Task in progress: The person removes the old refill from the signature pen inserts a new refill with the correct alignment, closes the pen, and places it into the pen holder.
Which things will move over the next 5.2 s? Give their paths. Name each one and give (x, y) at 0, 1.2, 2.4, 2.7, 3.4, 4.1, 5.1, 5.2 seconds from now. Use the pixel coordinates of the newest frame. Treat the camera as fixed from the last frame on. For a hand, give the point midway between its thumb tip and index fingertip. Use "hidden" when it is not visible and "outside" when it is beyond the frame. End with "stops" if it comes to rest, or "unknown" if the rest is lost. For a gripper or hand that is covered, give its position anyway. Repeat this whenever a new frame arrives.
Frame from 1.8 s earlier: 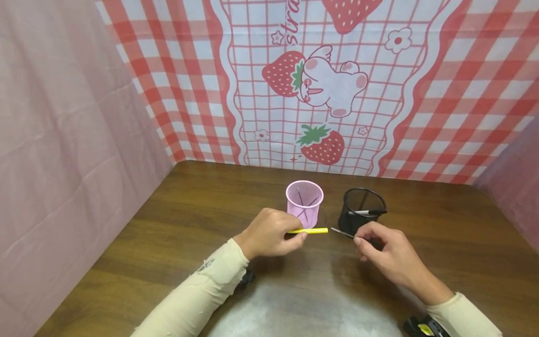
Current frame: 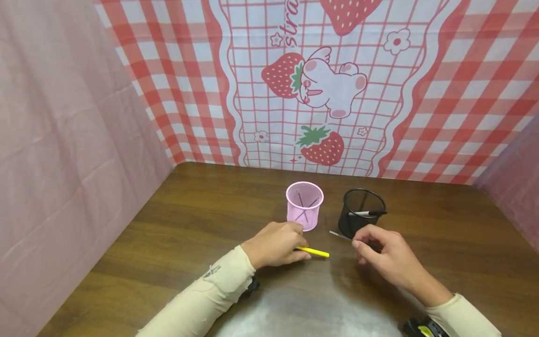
black pen front section: (370, 244) (368, 245) (368, 247) (367, 247) (365, 251) (363, 251) stops
thin pen refill: (349, 239) (348, 239) (346, 241) (346, 241) (343, 246) stops
left hand: (309, 255) (305, 258) (309, 249) (310, 246) (314, 238) (320, 237) (327, 244) (327, 244)
right hand: (358, 243) (357, 245) (355, 247) (354, 247) (351, 250) (350, 252) stops

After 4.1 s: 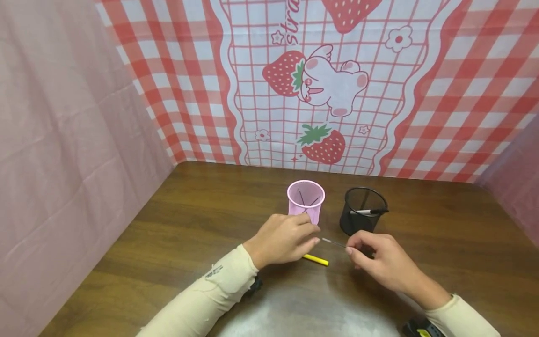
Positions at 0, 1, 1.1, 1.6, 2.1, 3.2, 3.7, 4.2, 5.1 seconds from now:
thin pen refill: (343, 245) (341, 247) (341, 247) (338, 247) (338, 247) (332, 241) (332, 240) (330, 238) (327, 235)
left hand: (322, 235) (329, 243) (328, 243) (327, 245) (323, 244) (317, 239) (315, 237) (312, 234) (309, 232)

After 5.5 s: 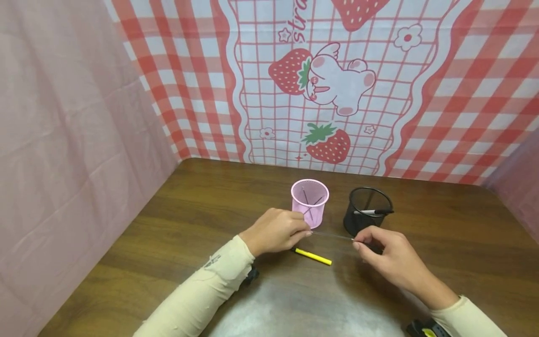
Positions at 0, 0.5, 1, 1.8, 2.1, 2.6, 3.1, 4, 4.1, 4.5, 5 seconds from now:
thin pen refill: (331, 235) (325, 239) (320, 245) (320, 247) stops
left hand: (312, 233) (310, 236) (307, 240) (308, 243) (308, 242) (308, 241) (311, 234) (311, 216) (307, 211) (308, 201) (326, 199)

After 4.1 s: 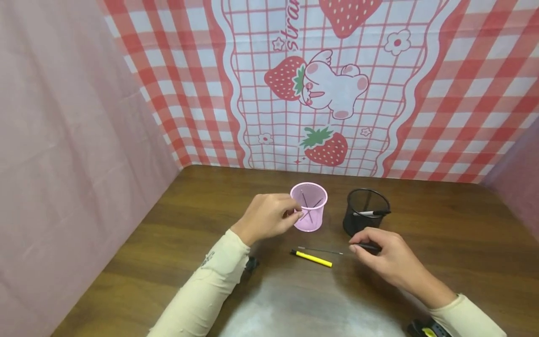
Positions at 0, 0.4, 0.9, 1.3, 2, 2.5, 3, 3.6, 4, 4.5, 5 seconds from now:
thin pen refill: (313, 208) (313, 208) hidden hidden (314, 203) (316, 200) (315, 195) (315, 188) (314, 182) (313, 179) (310, 183)
left hand: (304, 213) (305, 203) (323, 201) (329, 202) (330, 208) (328, 209) (328, 203) (323, 192) (324, 189) stops

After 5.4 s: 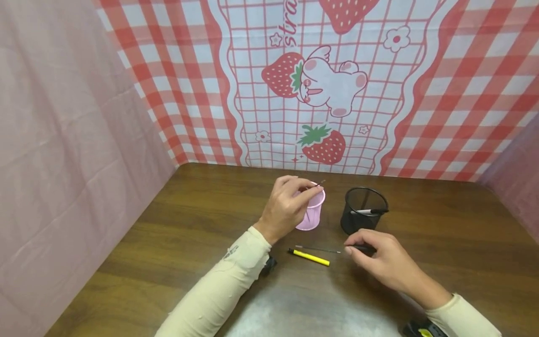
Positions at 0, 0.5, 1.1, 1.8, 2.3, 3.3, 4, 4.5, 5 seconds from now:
thin pen refill: (310, 189) (310, 193) (305, 197) (305, 200) (313, 216) (310, 233) (317, 237) (321, 240) (326, 241)
left hand: (321, 190) (319, 193) (312, 198) (310, 200) (316, 217) (313, 234) (318, 238) (322, 241) (326, 240)

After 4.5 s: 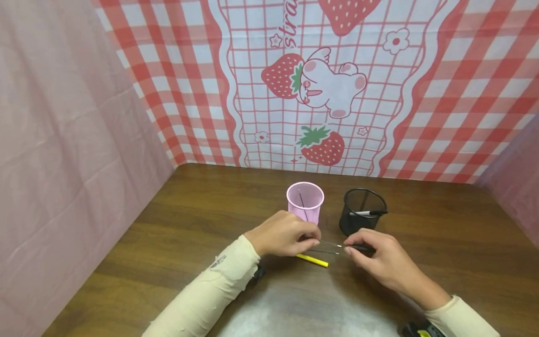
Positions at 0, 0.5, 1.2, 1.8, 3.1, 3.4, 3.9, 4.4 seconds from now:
thin pen refill: (320, 242) (325, 242) (335, 245) (339, 248) (329, 239) (331, 240) (335, 243) (337, 245)
left hand: (321, 242) (325, 241) (335, 244) (339, 246) (317, 237) (321, 240) (327, 243) (330, 244)

